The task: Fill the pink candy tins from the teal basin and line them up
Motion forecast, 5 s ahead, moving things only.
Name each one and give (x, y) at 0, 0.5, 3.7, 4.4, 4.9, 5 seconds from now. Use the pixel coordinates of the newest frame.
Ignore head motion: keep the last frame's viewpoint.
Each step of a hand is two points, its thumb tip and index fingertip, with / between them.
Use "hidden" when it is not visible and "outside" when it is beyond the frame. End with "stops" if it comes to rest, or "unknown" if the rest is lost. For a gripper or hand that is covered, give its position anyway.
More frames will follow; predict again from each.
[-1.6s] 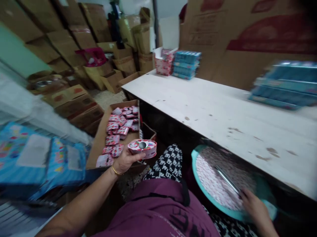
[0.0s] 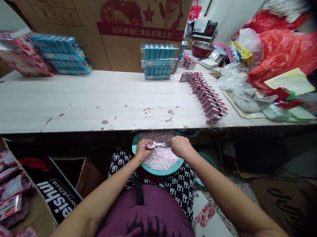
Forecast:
narrow metal scoop: (162, 144) (160, 150) (162, 150) (164, 145) (168, 145) (169, 150)
pink candy tin: (150, 145) (147, 144) (176, 106) stops
pink candy tin: hidden hidden (117, 148) (150, 145) (148, 145) (145, 144)
left hand: (153, 149)/(153, 142) (150, 147)/(147, 140) (106, 153)/(107, 141) (152, 149)/(155, 142) (146, 149)/(150, 141) (145, 147)/(146, 140)
right hand: (173, 145)/(170, 146) (166, 152)/(163, 151) (162, 152)/(162, 151) (173, 149)/(171, 146) (178, 150)/(177, 148) (174, 153)/(173, 150)

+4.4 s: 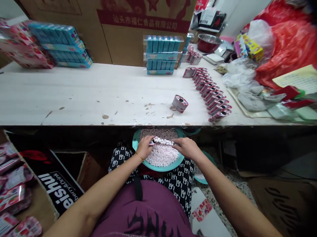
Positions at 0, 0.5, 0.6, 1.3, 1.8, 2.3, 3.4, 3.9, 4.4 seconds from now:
narrow metal scoop: (165, 142) (169, 142) (170, 147) (161, 141) (165, 140) (160, 131) hidden hidden (164, 150)
pink candy tin: (151, 142) (149, 141) (145, 140) (148, 140) (150, 141) (156, 139) hidden hidden (182, 101)
left hand: (152, 145)/(156, 138) (147, 145)/(150, 137) (145, 144)/(146, 136) (147, 144)/(149, 136) (148, 146)/(150, 138) (155, 141)/(154, 134) unknown
right hand: (174, 146)/(172, 143) (178, 147)/(177, 145) (174, 150)/(173, 147) (170, 145)/(167, 141) (173, 144)/(172, 141) (167, 138)/(168, 128) unknown

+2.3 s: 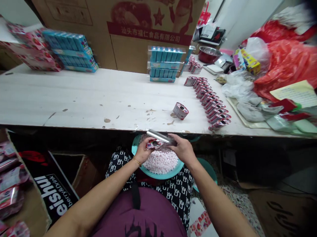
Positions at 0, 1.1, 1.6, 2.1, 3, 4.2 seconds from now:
narrow metal scoop: (160, 138) hidden hidden (163, 156) (166, 147) (161, 147)
pink candy tin: (155, 144) hidden hidden (183, 108) stops
pink candy tin: hidden hidden hidden (69, 168) (147, 144) (142, 144)

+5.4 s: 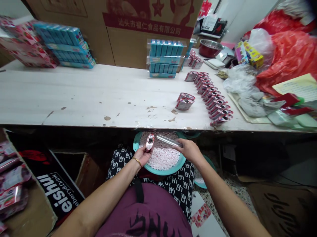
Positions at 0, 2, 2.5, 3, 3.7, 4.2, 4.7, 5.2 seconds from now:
narrow metal scoop: (169, 141) hidden (162, 152) (160, 148) (167, 145) (164, 144) (164, 151) (163, 143)
pink candy tin: (150, 142) (185, 108) stops
pink candy tin: hidden outside hidden hidden (150, 141) (150, 144) (149, 143) (147, 143)

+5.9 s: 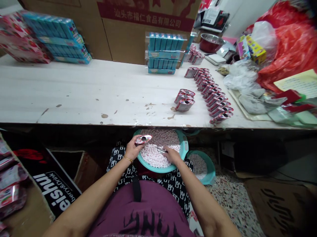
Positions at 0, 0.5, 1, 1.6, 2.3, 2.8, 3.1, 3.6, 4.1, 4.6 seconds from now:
narrow metal scoop: (161, 150) (161, 145) (169, 141) (183, 105) hidden hidden hidden (162, 148) (161, 145) (168, 143)
pink candy tin: (143, 140) (147, 144) (142, 141) (181, 113) hidden hidden hidden (186, 111) stops
pink candy tin: hidden hidden hidden hidden outside outside outside (140, 144) (149, 144) (149, 143)
left hand: (145, 144)/(143, 137) (148, 147)/(149, 140) (139, 146)/(142, 137) (122, 131)/(113, 118) (21, 202)/(5, 193) outside outside (141, 151)/(139, 137) (150, 148)/(154, 140) (148, 141)/(149, 138)
right hand: (167, 154)/(165, 150) (170, 149)/(166, 145) (176, 148)/(178, 146) (188, 113)/(184, 105) unknown

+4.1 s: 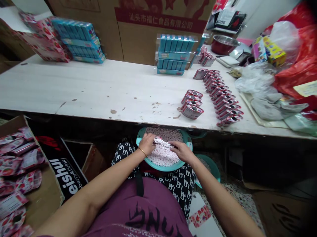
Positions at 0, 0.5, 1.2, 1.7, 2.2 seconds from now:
narrow metal scoop: (164, 144) (171, 142) (171, 143) (160, 142) (161, 140)
pink candy tin: (153, 142) (153, 141) (149, 140) (143, 137) (151, 140)
left hand: (153, 145)/(157, 138) (152, 138)/(153, 136) (147, 138)/(148, 135) (140, 137)/(141, 133) (147, 139)/(149, 135)
right hand: (170, 149)/(167, 144) (181, 150)/(177, 144) (181, 147)/(179, 144) (168, 150)/(166, 144) (170, 143)/(169, 143)

